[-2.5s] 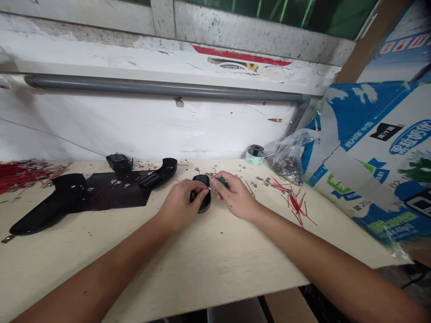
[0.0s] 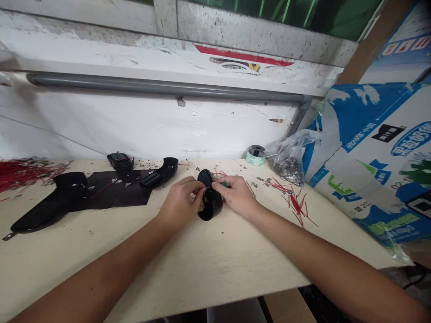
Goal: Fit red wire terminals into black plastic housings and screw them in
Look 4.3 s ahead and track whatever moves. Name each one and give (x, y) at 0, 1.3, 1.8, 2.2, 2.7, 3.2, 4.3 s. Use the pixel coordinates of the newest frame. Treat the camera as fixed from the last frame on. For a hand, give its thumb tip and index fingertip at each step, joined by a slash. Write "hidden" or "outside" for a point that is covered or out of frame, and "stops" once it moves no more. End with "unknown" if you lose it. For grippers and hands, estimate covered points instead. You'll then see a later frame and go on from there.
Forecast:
black plastic housing: (209, 196) (213, 183) (204, 187) (201, 189) (203, 195) stops
green-handled screwdriver: (223, 184) hidden (217, 182) (215, 177) (213, 186) stops
left hand: (204, 188)/(207, 192) (189, 171)/(193, 182) (205, 181)/(205, 181) (202, 182)/(202, 176) (208, 185)/(208, 180) (209, 186)/(209, 180) (209, 189)/(210, 180)
right hand: (213, 184)/(212, 191) (219, 173)/(224, 180) (216, 174)/(212, 179) (212, 179)/(214, 177) (207, 187)/(210, 183) stops

